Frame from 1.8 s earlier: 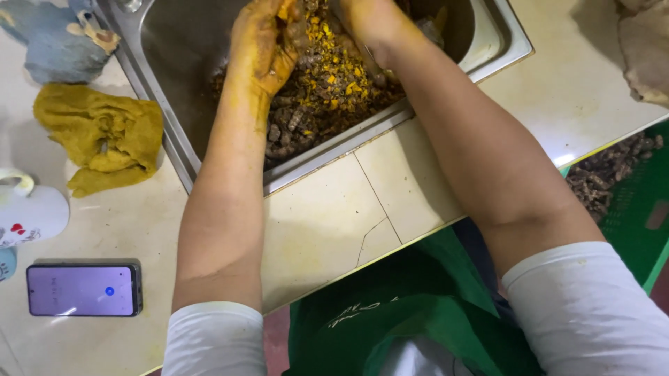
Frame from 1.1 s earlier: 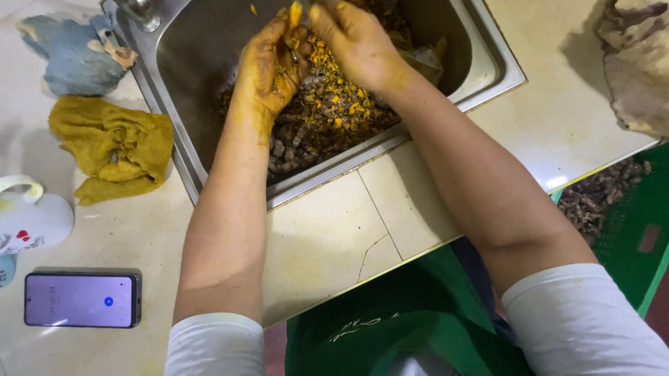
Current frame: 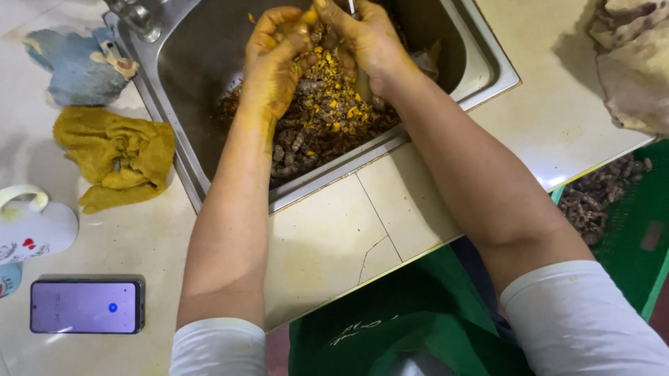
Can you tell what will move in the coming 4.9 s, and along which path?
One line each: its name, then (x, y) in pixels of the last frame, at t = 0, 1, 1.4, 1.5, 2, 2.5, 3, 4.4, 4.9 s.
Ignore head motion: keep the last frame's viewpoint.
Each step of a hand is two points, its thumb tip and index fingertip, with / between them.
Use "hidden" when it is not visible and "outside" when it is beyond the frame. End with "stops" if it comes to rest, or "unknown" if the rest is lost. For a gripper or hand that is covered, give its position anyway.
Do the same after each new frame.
small kitchen knife: (355, 26) outside outside outside (358, 19) (312, 76) (303, 36) (275, 68) (325, 38)
left hand: (310, 39)/(298, 17) (317, 104)/(300, 78) (324, 113)/(308, 79) (321, 121)/(308, 86) (307, 134)/(306, 104) (270, 120)/(267, 116) (268, 44)/(271, 41) (189, 36)/(256, 23) (272, 40)/(274, 39)
right hand: (319, 2)/(321, 17) outside outside (378, 6)/outside (339, 86)/(341, 89) (320, 98)/(321, 72) (310, 59)/(316, 58) (289, 76)/(290, 65) (327, 52)/(343, 66)

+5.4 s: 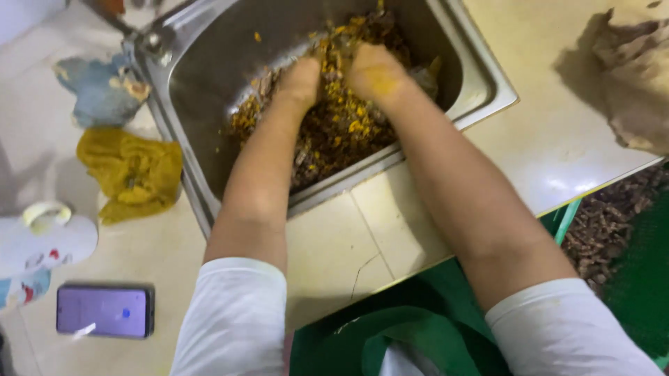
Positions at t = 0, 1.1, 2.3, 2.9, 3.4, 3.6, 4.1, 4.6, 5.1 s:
small kitchen knife: (347, 54) (298, 58) (296, 81) (279, 83) (271, 93) (298, 75) (277, 63) (274, 100) (287, 82)
left hand: (315, 69)/(320, 77) (205, 54)/(277, 39) (189, 58)/(269, 39) (200, 54)/(259, 46) (203, 60)/(276, 41) (210, 57)/(283, 42) (199, 67)/(273, 45) (196, 67)/(267, 37) (181, 56)/(266, 39)
right hand: (351, 71)/(357, 76) (317, 84)/(315, 87) (299, 92)/(311, 110) (288, 90)/(299, 97) (307, 114)/(303, 121) (298, 90)/(300, 72) (293, 99)/(293, 74) (298, 108)/(300, 111) (298, 102)/(304, 104)

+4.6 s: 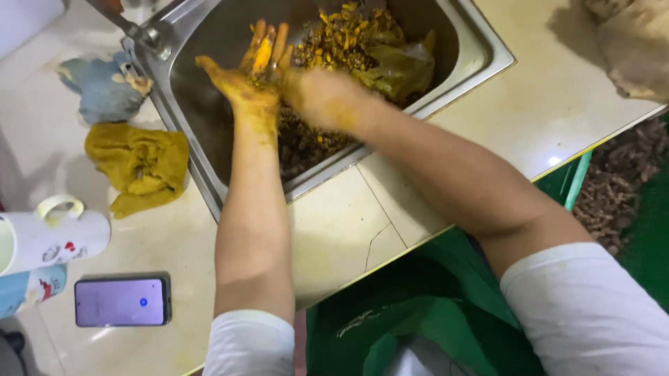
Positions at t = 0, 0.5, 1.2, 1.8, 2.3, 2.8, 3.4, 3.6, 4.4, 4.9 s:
small kitchen knife: (274, 79) (286, 59) (280, 86) (278, 80) (273, 62) (302, 33) (295, 26) (319, 32) (300, 26) (301, 25)
long turmeric root: (262, 55) (263, 49) (256, 52) (249, 54) (247, 52) (262, 45) (263, 47) (296, 37) (277, 41) (274, 43)
left hand: (193, 53)/(261, 19) (179, 37)/(261, 17) (188, 40)/(261, 29) (168, 50)/(249, 25) (176, 51)/(247, 18) (187, 39)/(265, 14) (194, 39)/(271, 13) (228, 25)/(301, 5) (225, 19)/(284, 7) (220, 20)/(283, 7)
right hand: (298, 86)/(300, 90) (298, 78)/(304, 80) (289, 98)/(303, 102) (294, 98)/(304, 104) (289, 88)/(302, 96) (323, 62)/(318, 55) (294, 49)/(304, 52) (287, 40)/(297, 34) (316, 56)/(313, 66) (302, 40)/(318, 50)

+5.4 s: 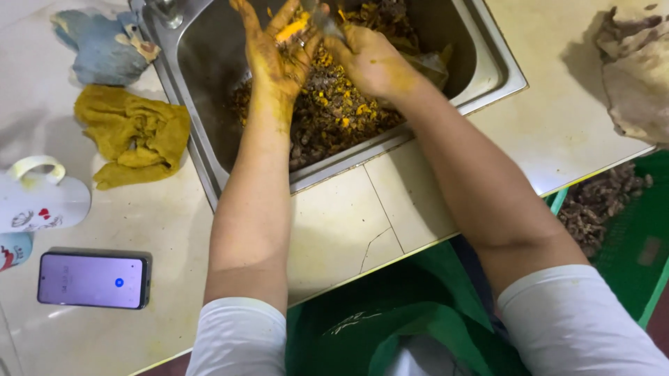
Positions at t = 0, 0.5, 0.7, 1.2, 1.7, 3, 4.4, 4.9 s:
small kitchen knife: (331, 28) (339, 22) (314, 47) (305, 29) (318, 44) (318, 25) (314, 24) (316, 44)
long turmeric root: (293, 28) (312, 39) (300, 33) (279, 31) hidden hidden hidden hidden
left hand: (240, 5)/(306, 3) (274, 3)/(332, 11) (248, 19)/(309, 4) (244, 27)/outside (273, 24)/(288, 12) (248, 3)/(317, 7) (244, 8)/(310, 13) (242, 14)/(254, 4)
right hand: (331, 38)/(343, 57) (332, 31)/(342, 53) (325, 64)/(323, 70) (311, 59)/(322, 66) (308, 52)/(306, 58) (325, 37)/(338, 49) (321, 50)/(325, 56) (315, 52)/(321, 68)

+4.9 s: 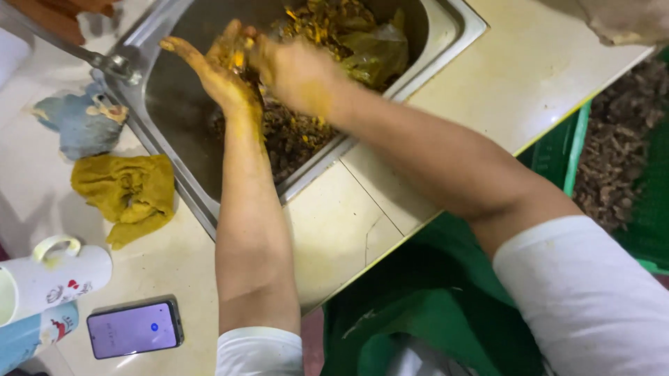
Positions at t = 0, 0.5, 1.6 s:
small kitchen knife: (254, 52) (235, 72) (248, 30)
left hand: (170, 50)/(189, 33) (163, 62)/(230, 25) (180, 56)/(232, 19)
right hand: (256, 61)/(268, 74) (252, 80)/(271, 96) (248, 55)/(270, 58)

